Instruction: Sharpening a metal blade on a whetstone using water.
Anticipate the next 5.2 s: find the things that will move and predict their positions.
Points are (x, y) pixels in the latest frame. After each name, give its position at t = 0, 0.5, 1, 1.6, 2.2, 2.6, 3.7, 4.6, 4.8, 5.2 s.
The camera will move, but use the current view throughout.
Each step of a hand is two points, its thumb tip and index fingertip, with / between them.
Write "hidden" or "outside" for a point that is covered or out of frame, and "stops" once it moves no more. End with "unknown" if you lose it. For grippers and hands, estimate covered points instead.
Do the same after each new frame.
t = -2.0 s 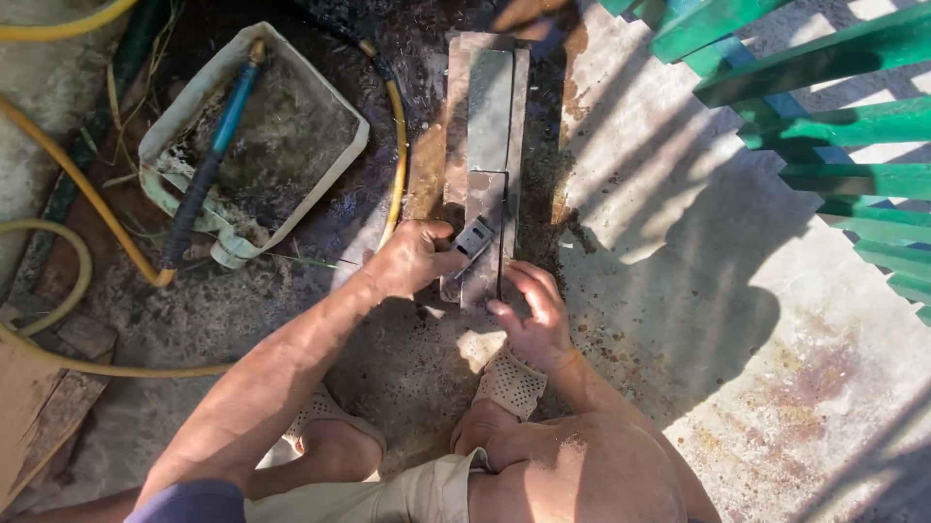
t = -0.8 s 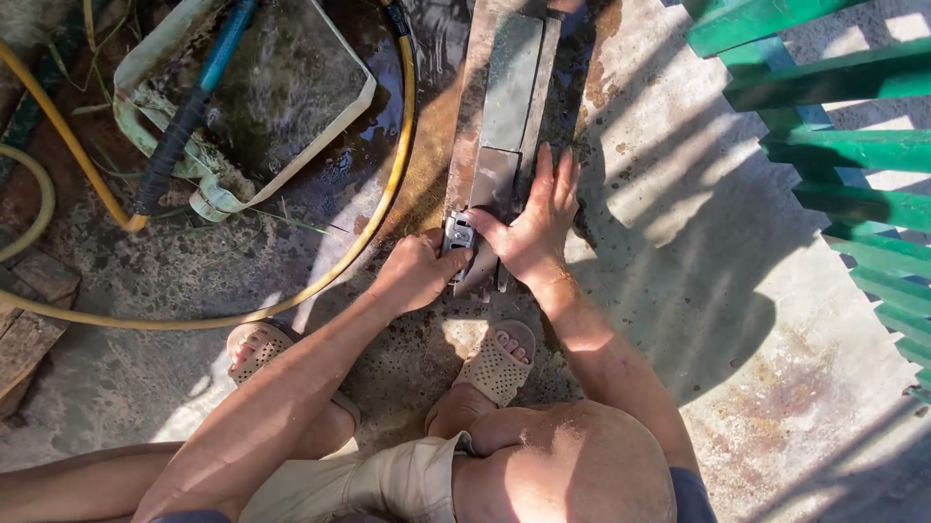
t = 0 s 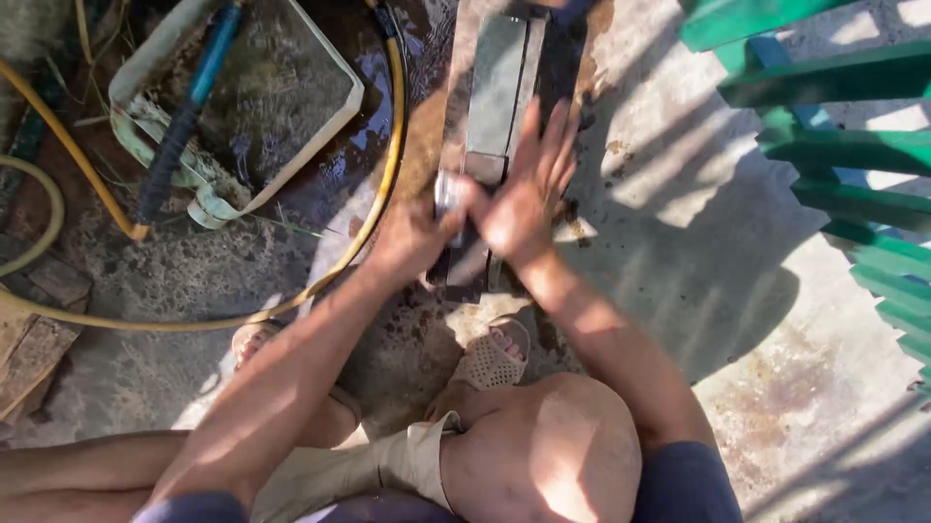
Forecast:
small slotted metal blade: (449, 198) (444, 296) (454, 187) (441, 278) (451, 181) (451, 199) (442, 218) (454, 179) (442, 258) (449, 257)
left hand: (468, 238)/(454, 245) (460, 265)/(455, 260) (467, 232)/(448, 238) (456, 257)/(451, 248) (461, 230)/(448, 240) (460, 245)/(454, 247) (454, 238)/(437, 241) (458, 233)/(454, 233) (453, 241)/(451, 237) (463, 236)/(448, 234)
right hand: (453, 204)/(536, 137) (445, 237)/(520, 164) (449, 202)/(546, 133) (450, 236)/(532, 165) (454, 199)/(553, 134) (454, 201)/(547, 131) (463, 209)/(522, 153) (446, 185)/(547, 115) (446, 210)/(528, 131) (449, 216)/(535, 137)

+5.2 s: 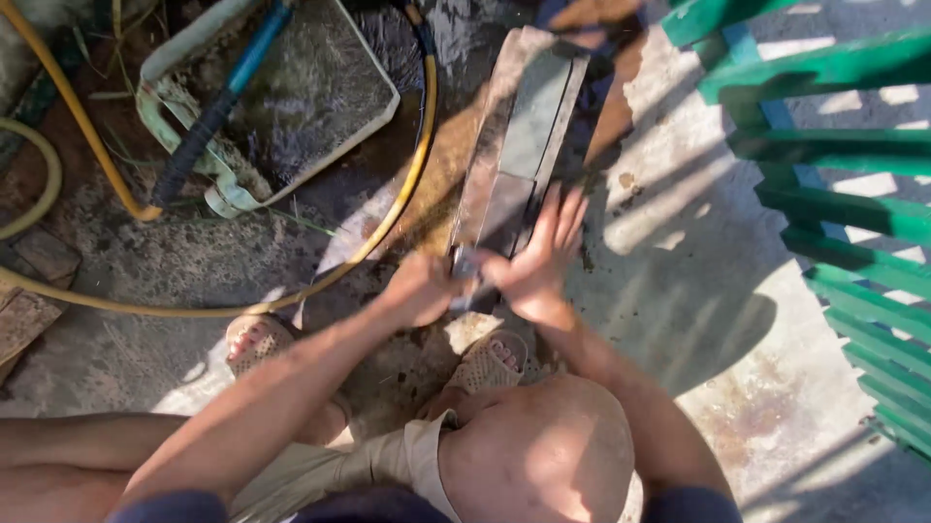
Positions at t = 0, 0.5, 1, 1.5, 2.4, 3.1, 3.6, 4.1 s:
small slotted metal blade: (464, 270) (475, 206) (447, 292) (466, 221) (458, 243) (453, 298) (496, 252) (475, 253)
blue and black spray wand on yellow hose: (220, 105) (220, 105) (220, 105) (220, 105) (220, 105) (220, 105) (220, 105) (196, 129)
left hand: (480, 250)/(462, 246) (477, 243)/(465, 244) (471, 266)/(460, 254) (476, 247)/(460, 251) (469, 265)/(459, 266) (446, 233)/(449, 262) (337, 145)/(339, 152) (243, 137)/(206, 101)
right hand: (470, 229)/(565, 160) (468, 218)/(569, 164) (456, 252)/(551, 191) (465, 217)/(567, 158) (457, 242)/(553, 182) (471, 267)/(471, 246) (495, 261)/(487, 257) (499, 267)/(516, 256)

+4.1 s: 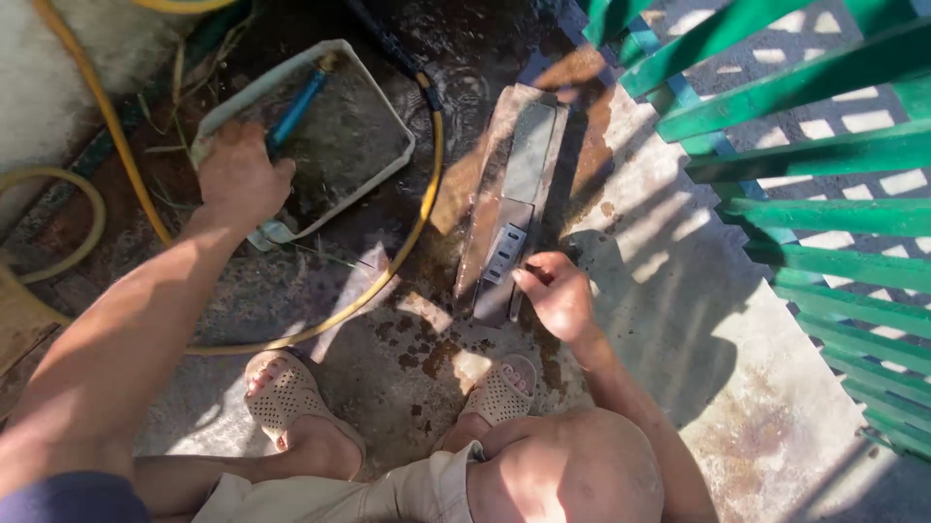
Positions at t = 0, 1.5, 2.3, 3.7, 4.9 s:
blue and black spray wand on yellow hose: (268, 151) (257, 252) (241, 257) (216, 252) (195, 132)
left hand: (303, 160)/(275, 131) (273, 276)/(261, 275) (247, 279)/(249, 257) (216, 275)/(215, 244) (455, 250)/(429, 233)
right hand: (518, 272)/(532, 262) (375, 182)/(367, 186) (373, 229)/(367, 233) (352, 202)/(344, 213) (543, 265)/(556, 236)

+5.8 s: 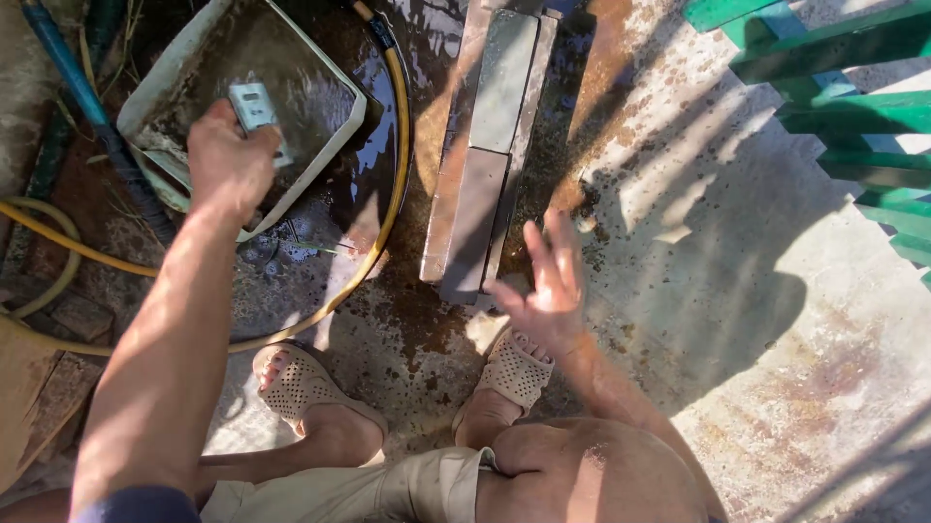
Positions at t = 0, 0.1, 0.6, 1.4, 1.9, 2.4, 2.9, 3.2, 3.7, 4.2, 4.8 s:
small slotted metal blade: (258, 118) (395, 222) (458, 243) (456, 271) (476, 166) (463, 217) (456, 281) (460, 240) (461, 273) (459, 210) (461, 221)
left hand: (285, 158)/(281, 141) (380, 224)/(390, 198) (452, 268)/(448, 258) (458, 272)/(445, 277) (474, 221)/(460, 220) (462, 252)/(450, 249) (457, 271)/(445, 266) (460, 245)/(451, 237) (462, 262)/(455, 253) (460, 235)/(444, 238) (462, 249)/(454, 242)
right hand: (478, 289)/(521, 224) (499, 247)/(533, 197) (497, 229)/(505, 206) (470, 233)/(474, 227) (493, 177)/(492, 174) (475, 211)/(484, 210) (469, 237)/(479, 235) (471, 219)/(479, 214) (473, 223)/(481, 220) (533, 160)/(539, 146) (477, 210)/(476, 197)

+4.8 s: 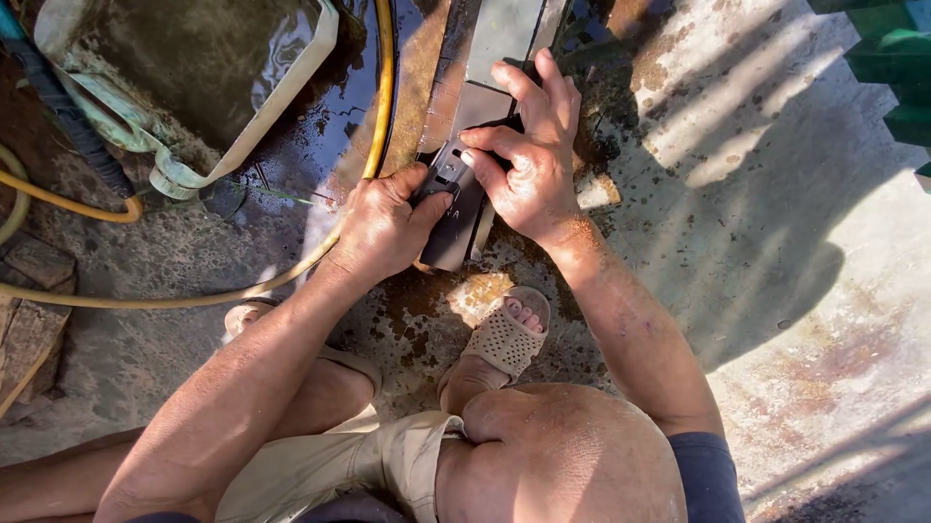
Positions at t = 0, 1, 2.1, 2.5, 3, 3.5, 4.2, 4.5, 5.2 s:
small slotted metal blade: (445, 173) (445, 201) (460, 115) (466, 114) (448, 216) (450, 230) (437, 225) (463, 137) (465, 150)
left hand: (449, 204)/(440, 195) (450, 216)/(436, 214) (456, 180)/(443, 177) (462, 184)/(445, 179) (451, 219)/(437, 209) (452, 222)/(436, 216) (442, 226)/(428, 214) (452, 197)/(436, 189) (455, 185)/(443, 179)
right hand: (469, 159)/(469, 143) (475, 166)/(485, 167) (469, 134)/(478, 129) (477, 139)/(485, 135) (475, 174)/(490, 178) (474, 175)/(486, 176) (469, 178)/(478, 178) (475, 145)/(482, 145) (505, 130)/(503, 108)

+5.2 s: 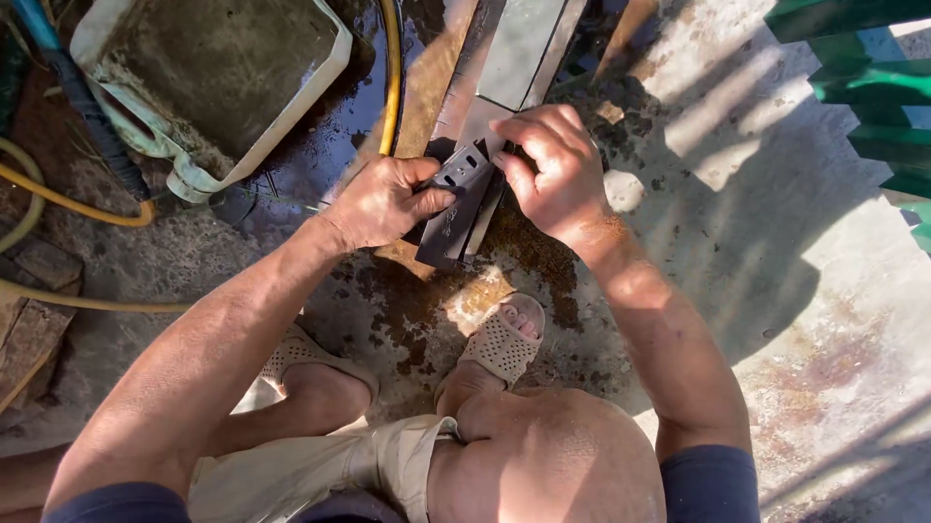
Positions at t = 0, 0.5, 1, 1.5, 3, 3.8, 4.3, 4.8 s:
small slotted metal blade: (463, 169) (460, 180) (467, 141) (451, 176) (469, 141) (468, 146) (443, 200) (425, 262)
left hand: (454, 201)/(442, 197) (456, 215)/(446, 199) (459, 190)/(439, 189) (448, 216)/(429, 210) (457, 196)/(437, 190) (455, 198)/(440, 195) (443, 224)/(426, 221) (434, 253)/(417, 249)
right hand: (500, 150)/(498, 130) (482, 175)/(476, 156) (476, 138)/(470, 126) (472, 165)/(463, 157) (475, 134)/(470, 124) (474, 146)/(468, 134) (459, 175)/(453, 166) (449, 208)/(444, 205)

